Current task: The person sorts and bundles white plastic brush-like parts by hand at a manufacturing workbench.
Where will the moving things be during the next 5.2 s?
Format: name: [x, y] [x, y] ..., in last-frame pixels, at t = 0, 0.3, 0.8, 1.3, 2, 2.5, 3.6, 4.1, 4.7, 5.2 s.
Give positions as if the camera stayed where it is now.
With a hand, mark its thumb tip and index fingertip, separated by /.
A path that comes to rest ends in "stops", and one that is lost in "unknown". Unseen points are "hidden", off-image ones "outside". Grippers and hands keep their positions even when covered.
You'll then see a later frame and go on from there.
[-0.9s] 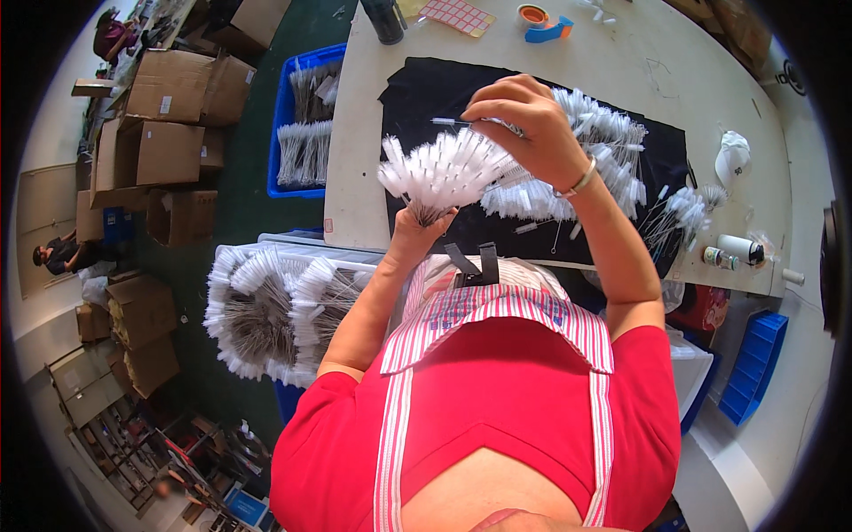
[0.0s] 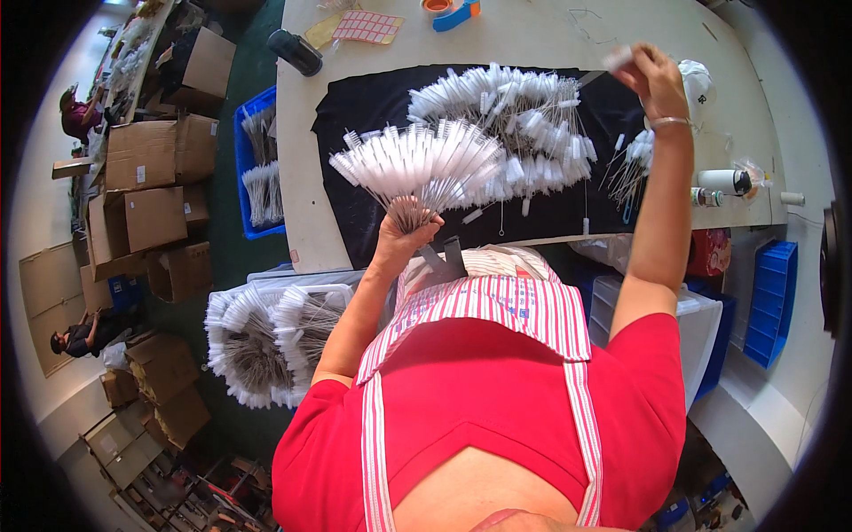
bundle of white wire-handled brushes: [415, 173] [431, 179] [364, 175] [311, 198] [295, 207] [297, 209] [345, 170] [357, 197] [334, 213] [388, 209]
single thin wire brush: [603, 66] [689, 143] hidden hidden hidden hidden hidden hidden hidden hidden
left hand: [434, 227]/[426, 208] [452, 216]/[449, 205] [423, 223]/[400, 207] [374, 217]/[368, 207] [356, 229]/[338, 220] [366, 247]/[356, 211] [406, 206]/[394, 190] [393, 227]/[387, 220] [379, 242]/[382, 240] [416, 249]/[413, 250]
right hand: [630, 50]/[622, 49] [680, 136]/[687, 136] [411, 186]/[402, 168] [364, 175]/[357, 168] [346, 187]/[347, 184] [371, 196]/[362, 201] [548, 147]/[547, 139] [359, 226]/[365, 203] [365, 151]/[357, 144] [551, 70]/[545, 81]

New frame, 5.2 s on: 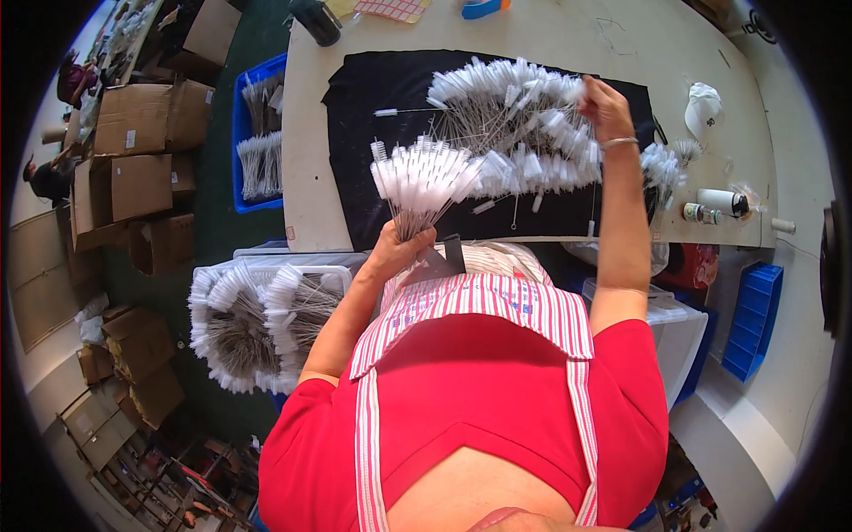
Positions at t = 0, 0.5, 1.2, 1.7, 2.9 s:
bundle of white wire-handled brushes: [421, 189] [416, 168] [351, 144] [356, 141] [414, 113]
single thin wire brush: [580, 90] [683, 156] hidden hidden hidden
bunch of white wire-handled brushes: hidden hidden [558, 129] [558, 129] [575, 94]
left hand: [432, 235]/[428, 236] [428, 208]/[421, 193] [365, 173]/[335, 169] [396, 150]/[367, 133] [574, 110]/[558, 110]
right hand: [588, 76]/[580, 85] [681, 160]/[681, 166] [529, 194]/[529, 194] [584, 134]/[586, 137] [557, 119]/[566, 114]

